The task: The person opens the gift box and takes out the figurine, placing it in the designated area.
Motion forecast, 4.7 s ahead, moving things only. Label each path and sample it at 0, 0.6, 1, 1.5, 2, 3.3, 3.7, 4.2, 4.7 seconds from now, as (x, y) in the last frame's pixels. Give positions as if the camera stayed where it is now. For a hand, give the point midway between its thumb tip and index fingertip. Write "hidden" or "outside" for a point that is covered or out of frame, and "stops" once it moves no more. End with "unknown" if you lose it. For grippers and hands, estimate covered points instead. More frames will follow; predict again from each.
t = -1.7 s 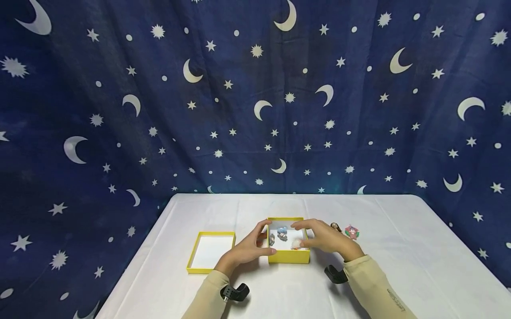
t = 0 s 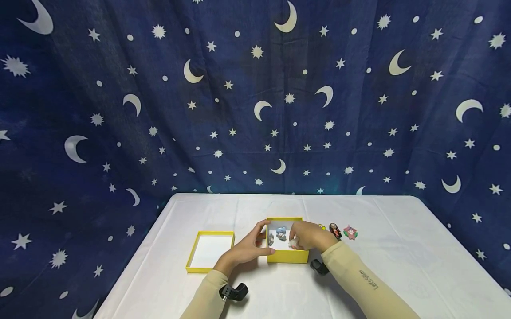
white and orange figurine: (294, 244) (293, 237) (296, 228) (302, 219) (311, 219) (335, 224) (345, 225) (354, 227) (363, 228)
right hand: (297, 247) (295, 242) (296, 233) (301, 220) (310, 215) (333, 225) (345, 226) (354, 226) (364, 227)

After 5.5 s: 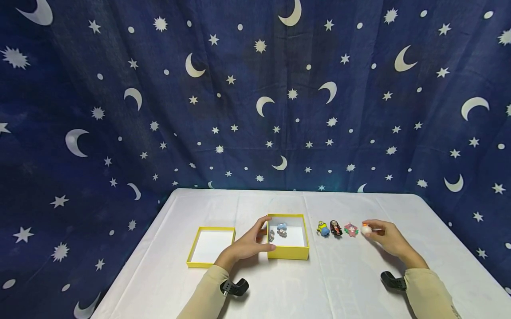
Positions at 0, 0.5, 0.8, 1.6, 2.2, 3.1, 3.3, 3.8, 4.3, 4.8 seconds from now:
right hand: (368, 231) (369, 230) (368, 230) (369, 230) (364, 220) (335, 217) (330, 218) (307, 223) (289, 230) (280, 243)

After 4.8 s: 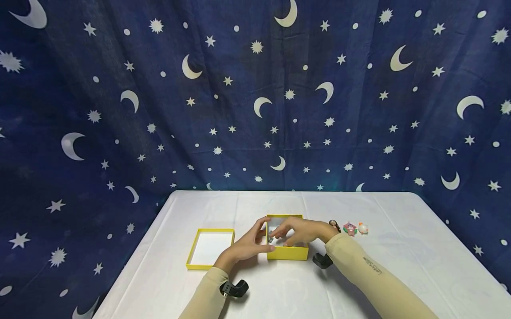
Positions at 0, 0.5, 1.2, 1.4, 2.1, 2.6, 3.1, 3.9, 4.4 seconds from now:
peach pig figurine: hidden hidden hidden hidden (277, 240) (278, 229) (280, 223) (288, 220) (296, 224)
right hand: (280, 243) (279, 246) (278, 249) (279, 249) (280, 243) (279, 232) (280, 224) (288, 222) (296, 225)

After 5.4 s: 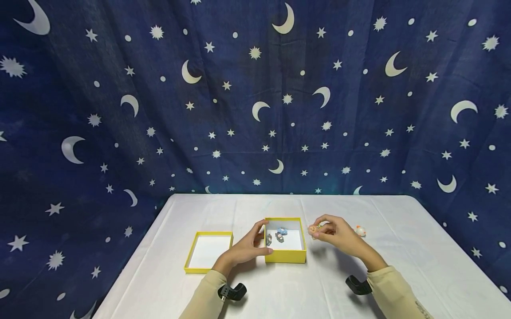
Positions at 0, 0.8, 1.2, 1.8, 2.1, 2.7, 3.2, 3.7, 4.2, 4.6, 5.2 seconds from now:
peach pig figurine: (314, 229) (323, 237) (324, 243) (323, 247) stops
right hand: (316, 232) (326, 239) (327, 245) (325, 248) (325, 250) (326, 249) (331, 242) (326, 234) (313, 229) (303, 228) (284, 231)

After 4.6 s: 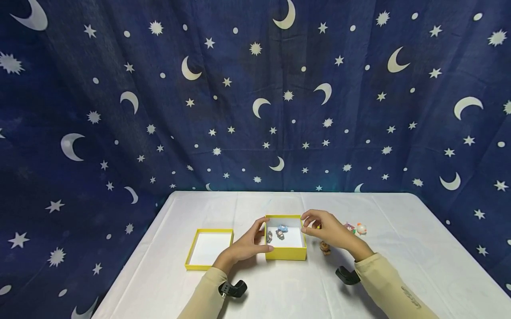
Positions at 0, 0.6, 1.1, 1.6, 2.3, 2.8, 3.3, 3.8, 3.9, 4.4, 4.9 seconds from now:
small silver trinket: (270, 237) (270, 237) (270, 237) (270, 237) (270, 237) (271, 238) (271, 239) (274, 231) (275, 229) (276, 222) (279, 218)
right hand: (303, 226) (285, 229) (278, 234) (273, 237) (272, 238) (275, 243) (275, 241) (277, 232) (276, 228) (275, 222) (278, 217)

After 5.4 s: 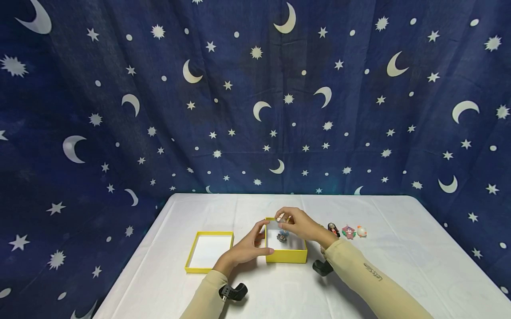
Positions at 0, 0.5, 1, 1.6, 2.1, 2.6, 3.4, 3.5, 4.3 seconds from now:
small silver trinket: (279, 220) (281, 222) (285, 222) (295, 221) (307, 223) (319, 228) (334, 237) (336, 240) (337, 249)
right hand: (279, 224) (280, 225) (286, 225) (300, 227) (310, 229) (324, 235) (338, 243) (340, 245) (342, 252)

